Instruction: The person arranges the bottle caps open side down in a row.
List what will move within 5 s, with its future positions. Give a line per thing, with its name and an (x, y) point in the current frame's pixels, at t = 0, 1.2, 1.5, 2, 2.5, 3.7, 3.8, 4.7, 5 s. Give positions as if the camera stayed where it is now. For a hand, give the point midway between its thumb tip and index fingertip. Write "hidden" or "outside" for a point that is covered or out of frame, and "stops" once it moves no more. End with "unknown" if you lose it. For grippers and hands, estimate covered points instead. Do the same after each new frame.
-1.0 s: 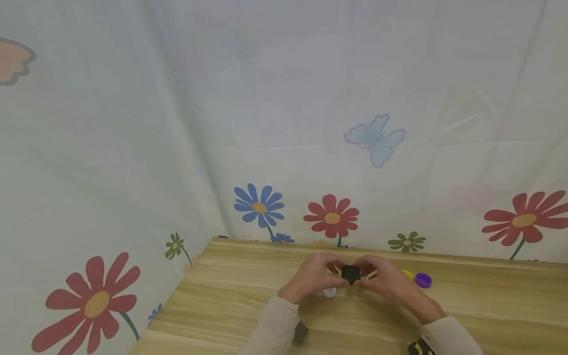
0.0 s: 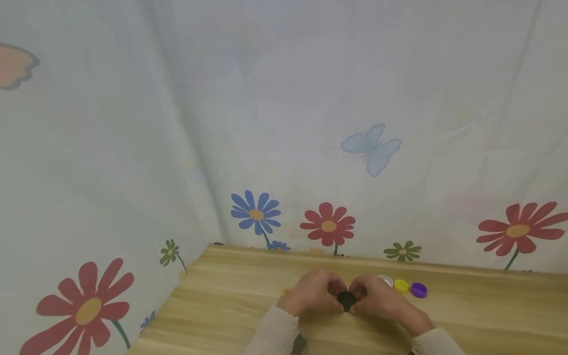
small white bottle cap with gray print: hidden (360, 281) (360, 281) (360, 281) (361, 281) (365, 275) (366, 277) (367, 286) (367, 294)
left hand: (336, 297) (346, 280) (349, 278) (349, 278) (350, 278) (356, 274) (357, 276) (359, 285) (359, 292)
right hand: (343, 300) (355, 276) (359, 276) (357, 277) (356, 278) (359, 277) (359, 279) (361, 286) (362, 294)

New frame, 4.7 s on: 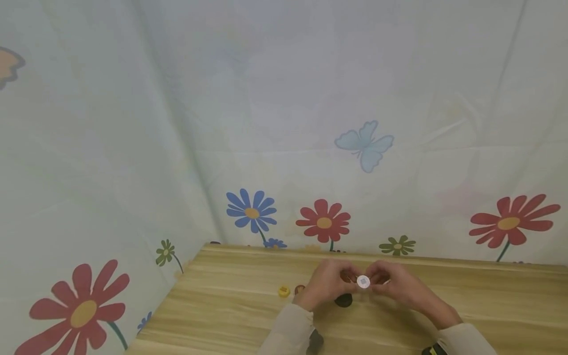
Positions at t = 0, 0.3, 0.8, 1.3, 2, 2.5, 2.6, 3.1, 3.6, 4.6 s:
small white bottle cap with gray print: (363, 281) (363, 289) (365, 295) (364, 297) stops
left hand: (355, 280) (355, 287) (354, 293) (355, 295) (364, 274) (369, 269) (369, 271) (367, 275) (365, 270) (368, 266)
right hand: (357, 281) (358, 289) (359, 296) (361, 298) (378, 274) (376, 274) (376, 276) (372, 275) (373, 273) (376, 268)

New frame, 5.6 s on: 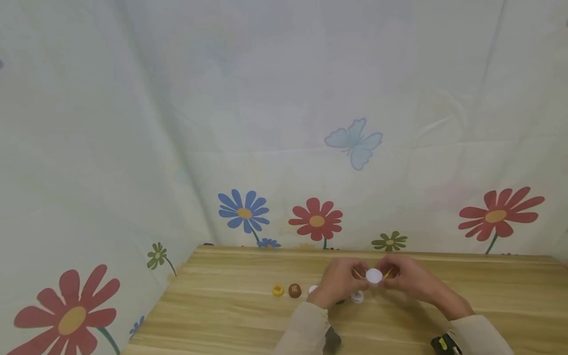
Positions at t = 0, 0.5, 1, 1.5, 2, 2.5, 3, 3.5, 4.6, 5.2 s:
plain white bottle cap: (374, 276) (376, 287) (377, 291) (378, 294) stops
bright yellow bottle cap: (387, 273) (387, 273) (387, 273) (387, 273) (387, 273) (390, 275) (390, 274) (391, 269) (393, 283) (396, 292)
left hand: (364, 276) (366, 286) (366, 291) (366, 290) (375, 277) (378, 272) (378, 273) (381, 270) (382, 282) (385, 289)
right hand: (368, 277) (372, 287) (373, 292) (375, 291) (383, 268) (383, 274) (380, 269) (384, 271) (388, 284) (390, 289)

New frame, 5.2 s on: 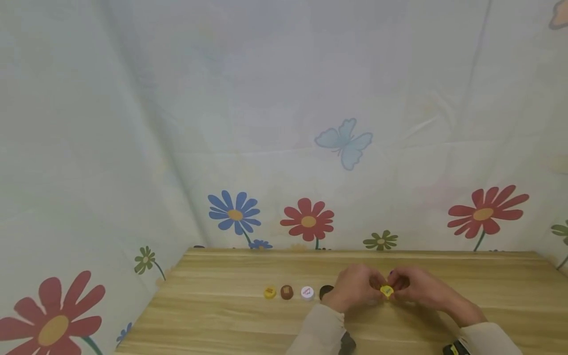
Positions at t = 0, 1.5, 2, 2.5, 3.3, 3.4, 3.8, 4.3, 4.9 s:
purple bottle cap: hidden (397, 277) (393, 278) (390, 271) (393, 273) (393, 274) (397, 275) (404, 283) (407, 290)
left hand: (377, 289) (384, 272) (383, 275) (379, 271) (384, 271) (384, 273) (386, 274) (392, 282) (396, 289)
right hand: (382, 289) (391, 273) (389, 272) (386, 272) (388, 268) (388, 270) (390, 275) (397, 283) (402, 290)

